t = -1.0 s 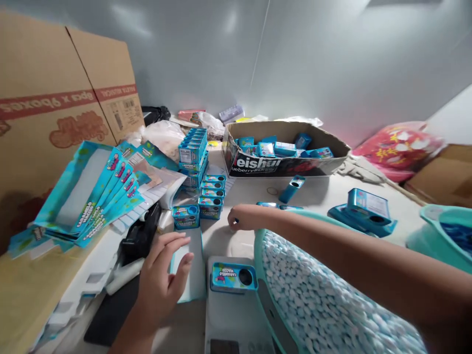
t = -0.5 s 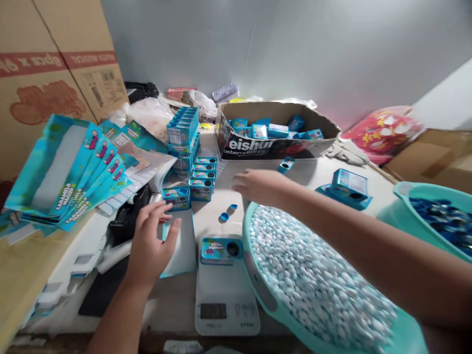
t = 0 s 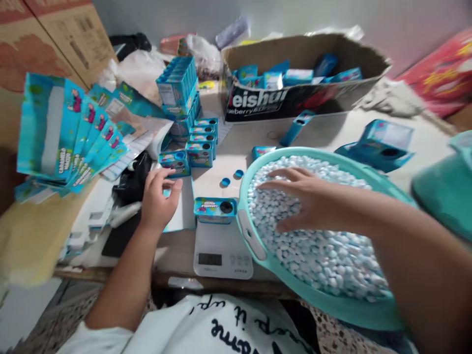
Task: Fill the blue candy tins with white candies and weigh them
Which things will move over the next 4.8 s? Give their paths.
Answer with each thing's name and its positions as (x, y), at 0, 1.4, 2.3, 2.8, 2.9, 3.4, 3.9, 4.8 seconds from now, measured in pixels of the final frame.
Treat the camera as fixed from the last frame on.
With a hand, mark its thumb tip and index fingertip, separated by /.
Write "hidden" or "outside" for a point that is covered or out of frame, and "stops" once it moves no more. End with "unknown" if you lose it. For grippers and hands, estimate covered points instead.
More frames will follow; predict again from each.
blue candy tin: (215, 208) (223, 182) (296, 197) (296, 198) (296, 198) (302, 197) stops
handful of white candies: hidden (323, 171) (335, 163) (363, 161) (369, 160) (407, 157) (366, 163) (328, 168)
left hand: (178, 180)/(174, 173) (242, 197)/(225, 180) (303, 206)/(292, 193) (307, 208)/(293, 189) (306, 209)/(292, 189) (305, 208)/(293, 192) (302, 208)/(291, 192) (300, 210)/(293, 191)
right hand: (274, 224)/(254, 190) (302, 176)/(295, 176) (337, 171)/(325, 179) (327, 183)/(324, 176) (327, 184)/(322, 170) (354, 159)/(332, 147) (325, 153)/(307, 162) (317, 171)/(306, 172)

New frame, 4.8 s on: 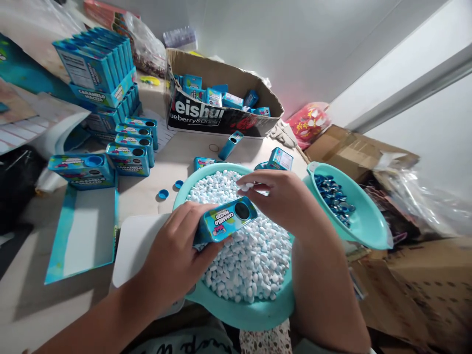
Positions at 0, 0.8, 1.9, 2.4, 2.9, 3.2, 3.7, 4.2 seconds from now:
handful of white candies: (249, 186) (252, 201) hidden (247, 206) (251, 199) (254, 195) (258, 188) (246, 212)
right hand: (241, 188)/(233, 187) (246, 210)/(245, 197) (249, 213)/(243, 206) (244, 201)/(238, 193) (237, 200)/(226, 188) (234, 217)/(222, 205) (248, 194)/(245, 185) (243, 215)/(241, 211)

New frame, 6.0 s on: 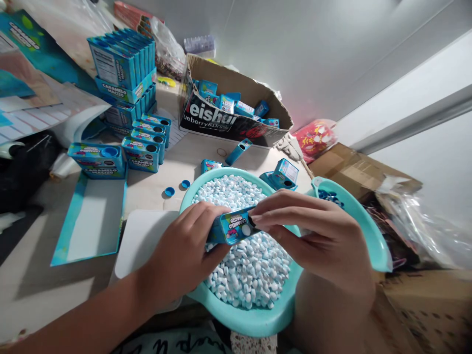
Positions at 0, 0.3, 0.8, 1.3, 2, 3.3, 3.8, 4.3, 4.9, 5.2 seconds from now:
blue candy tin: (234, 227) (233, 228) (235, 226) (236, 226) (133, 204) (146, 215) (146, 215) (146, 215) (194, 204) (195, 202)
handful of white candies: (247, 228) (247, 229) (270, 217) (293, 205) hidden hidden hidden hidden hidden hidden
left hand: (231, 236)/(231, 215) (231, 235)/(231, 215) (230, 236)/(231, 214) (230, 235)/(229, 214) (141, 224)/(133, 198) (70, 173)/(98, 170) (77, 170)/(102, 173) (123, 208)/(130, 184) (172, 216)/(216, 209) (179, 213)/(220, 210)
right hand: (261, 221)/(253, 229) (254, 221)/(246, 230) (257, 218)/(251, 224) (260, 198)/(255, 201) (231, 186)/(219, 187) unknown

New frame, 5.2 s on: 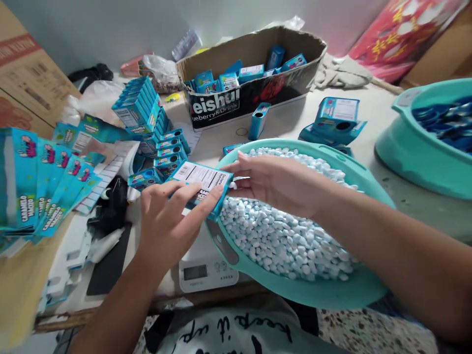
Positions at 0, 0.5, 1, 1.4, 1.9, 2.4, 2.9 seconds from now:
blue candy tin: (203, 188) (189, 199) (182, 213) (169, 205) (169, 205) (169, 205) (178, 198)
left hand: (197, 201)/(225, 187) (185, 210)/(191, 186) (187, 228)/(176, 193) (143, 226)/(158, 187) (140, 213)/(163, 196) (147, 221)/(165, 195) (185, 209)/(190, 194)
right hand: (228, 150)/(220, 172) (229, 148)/(229, 165) (227, 165)/(236, 165) (236, 190)/(233, 176) unknown

